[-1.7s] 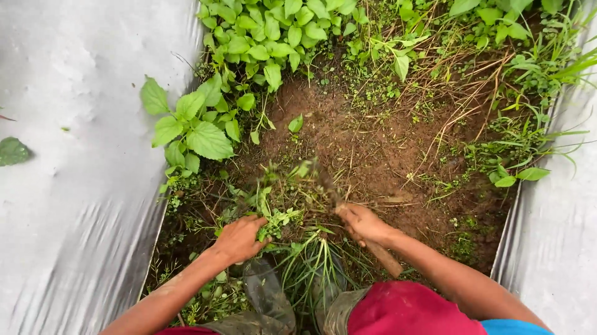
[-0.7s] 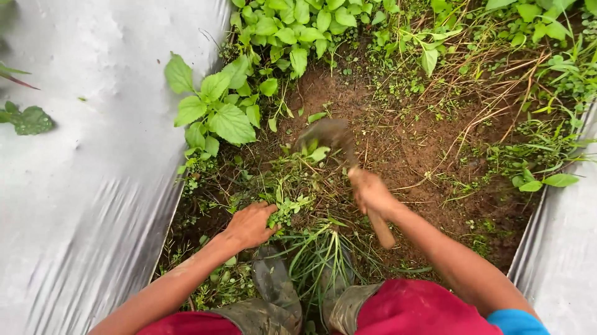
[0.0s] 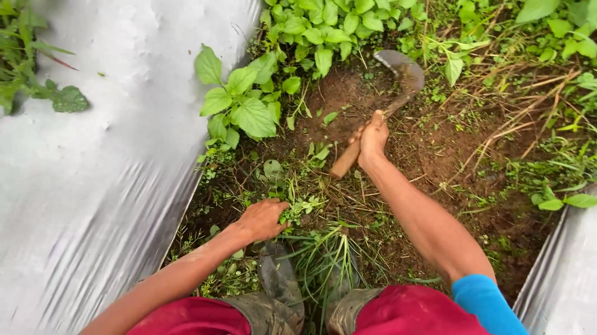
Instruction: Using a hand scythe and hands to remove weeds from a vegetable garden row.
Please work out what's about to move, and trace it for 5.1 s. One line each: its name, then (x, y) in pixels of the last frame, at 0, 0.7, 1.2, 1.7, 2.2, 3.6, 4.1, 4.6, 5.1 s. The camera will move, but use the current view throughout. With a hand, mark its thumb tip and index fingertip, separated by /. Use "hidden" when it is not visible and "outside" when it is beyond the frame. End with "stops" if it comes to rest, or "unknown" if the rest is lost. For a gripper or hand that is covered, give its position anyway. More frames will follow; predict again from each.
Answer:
sickle with wooden handle: (384, 114) (344, 109) (354, 88) (361, 100) (339, 128) (314, 162) (333, 165) (413, 144) (372, 158)
broad-leaved weed sprig: (238, 100) (238, 100) (238, 100) (238, 100) (238, 100) (297, 180) (288, 151) (331, 187) (331, 114)
left hand: (287, 224)/(288, 208) (282, 227)/(287, 208) (284, 226)/(286, 209) (283, 224)/(286, 209) (293, 231)/(297, 208) (259, 174)/(260, 170) (252, 165)/(254, 155) (302, 218)/(299, 220) (307, 144)/(310, 139)
right hand: (377, 114)/(364, 122) (351, 110)/(346, 120) (344, 93)/(335, 106) (352, 105)/(343, 117) (338, 136)/(335, 148) (319, 167)/(319, 170) (334, 172)/(333, 185) (406, 146)/(394, 161) (372, 157)/(364, 170)

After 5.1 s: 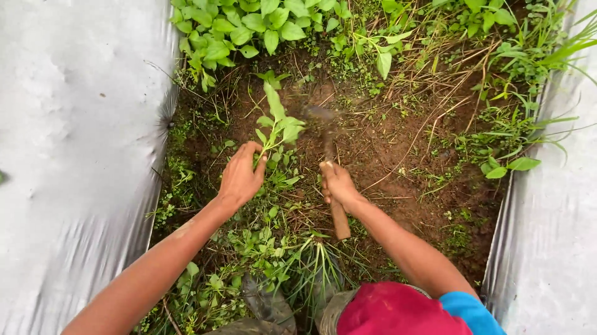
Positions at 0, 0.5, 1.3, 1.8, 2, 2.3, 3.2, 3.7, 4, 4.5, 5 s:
sickle with wooden handle: (329, 160) (324, 130) (376, 81) (359, 92) (362, 80) (387, 96) (384, 102) (381, 105) (381, 102) (383, 98) (376, 103)
broad-leaved weed sprig: (280, 126) (286, 115) (273, 119) (262, 119) (265, 120) (312, 72) (346, 7) outside outside (378, 50) (318, 79)
dry brown branch: hidden hidden hidden hidden hidden hidden hidden hidden outside (388, 6) (337, 51)
small weed with pale pointed leaves: (382, 50) (367, 58) (365, 34) (375, 57) (393, 51) (389, 44) (398, 38) stops
left hand: (261, 161)/(263, 155) (267, 153)/(270, 135) (257, 154)/(261, 139) (247, 155)/(251, 139) (249, 154)/(253, 139) (283, 109)/(290, 95) (324, 39)/(319, 23) (334, 16)/(329, 23) (315, 34)/(311, 18) (373, 87)/(359, 59) (312, 105)/(306, 93)
right hand: (329, 159)/(325, 173) (325, 126)/(320, 139) (367, 79)/(358, 89) (354, 94)/(344, 103) (357, 81)/(346, 89) (378, 97)/(370, 106) (373, 99)/(370, 107) (373, 97)/(373, 106) (375, 97)/(372, 107) (375, 91)/(375, 99) (373, 97)/(378, 103)

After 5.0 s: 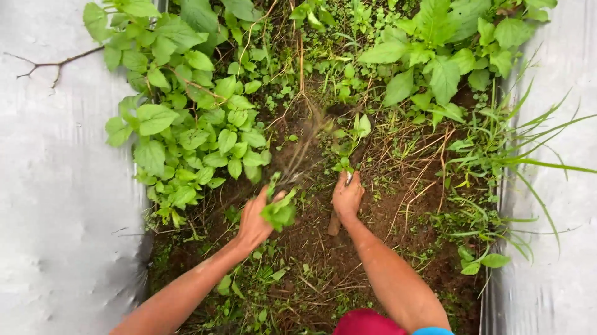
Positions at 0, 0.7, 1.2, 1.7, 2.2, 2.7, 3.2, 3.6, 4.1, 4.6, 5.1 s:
sickle with wooden handle: (350, 175) (358, 184) (343, 204) (290, 185) (289, 158) (287, 146) (289, 127) (281, 148) (284, 160) (295, 252) (262, 223)
broad-leaved weed sprig: (279, 211) (203, 330) stops
small weed with pale pointed leaves: (355, 133) (361, 145) stops
right hand: (346, 172)/(352, 173) (350, 183)/(344, 188) (335, 207)/(334, 215) (293, 185)/(287, 199) (284, 155)/(285, 169) (288, 147)/(282, 160) (285, 129)/(279, 142) (285, 145)/(282, 160) (281, 157)/(282, 179) (294, 261)/(298, 263) (260, 228)/(267, 238)

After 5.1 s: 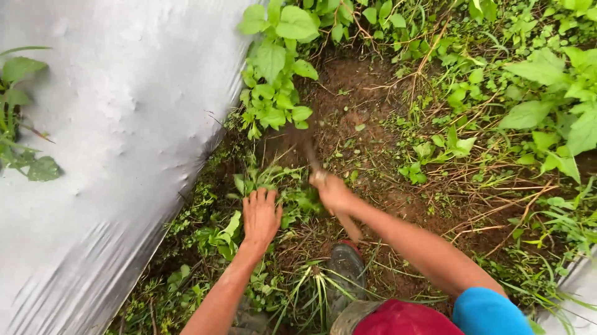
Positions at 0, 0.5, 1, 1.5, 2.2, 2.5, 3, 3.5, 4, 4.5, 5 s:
sickle with wooden handle: (317, 173) (312, 173) (392, 157) (447, 184) (378, 198) (437, 183) (452, 189) (405, 184) (394, 213) (389, 223) (381, 219)
small weed with pale pointed leaves: (451, 147) (451, 147) (451, 147) (419, 149) (381, 152) (331, 181) stops
left hand: (279, 206)/(275, 196) (283, 210)/(282, 203) (290, 216)/(288, 209) (294, 215)/(295, 209) (313, 208)/(315, 203) (305, 207)/(306, 201) (309, 204)/(310, 198) (305, 206)/(303, 199) (311, 204)/(311, 198) stops
right hand: (314, 176)/(313, 188) (312, 173)/(310, 186) (388, 158)/(374, 169) (438, 180)/(426, 187) (373, 200)/(362, 204) (429, 178)/(419, 179) (443, 181)/(436, 185) (399, 183)/(386, 186) (388, 214)/(379, 222) (384, 229)/(376, 237) (378, 223)/(371, 236)

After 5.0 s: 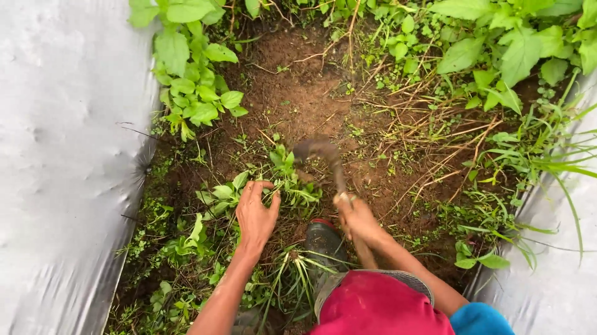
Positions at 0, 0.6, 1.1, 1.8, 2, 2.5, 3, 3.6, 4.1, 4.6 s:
sickle with wooden handle: (342, 193) (317, 168) (299, 181) (301, 115) stops
tall leafy weed clump: (188, 61) (188, 61) (188, 61) (188, 61) (188, 61) (191, 44) (194, 35) (238, 35) outside hidden
left hand: (274, 197)/(272, 191) (269, 196)/(268, 189) (269, 195)/(267, 186) (147, 156)/(141, 138) (154, 150)/(147, 136) (160, 147)/(155, 134) (158, 146)/(153, 133) (159, 143)/(149, 130) (161, 143)/(150, 130) (161, 145)/(157, 131)
right hand: (340, 197)/(336, 212) (315, 169)/(316, 186) (295, 184)/(296, 192) (206, 152)/(170, 138) (185, 120)/(186, 112) (201, 91)/(188, 78) (205, 127)/(208, 128) (244, 114)/(236, 113) (204, 41)/(238, 18) (224, 105)/(215, 104)

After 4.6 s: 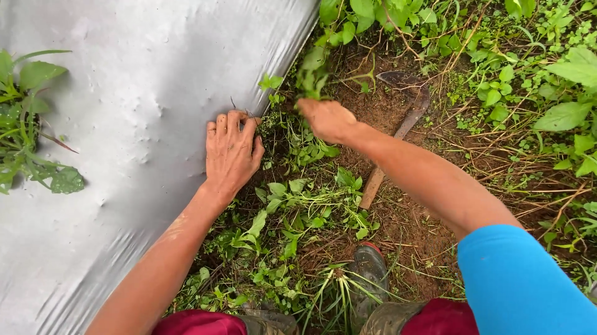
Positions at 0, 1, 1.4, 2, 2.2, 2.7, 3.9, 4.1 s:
right hand: (312, 112)/(300, 110) (294, 118)/(313, 73) (321, 175)/(316, 173) (305, 93)/(305, 78) (317, 140)/(310, 124) (290, 120)/(285, 106) (285, 123)/(284, 99) (306, 133)/(297, 122)

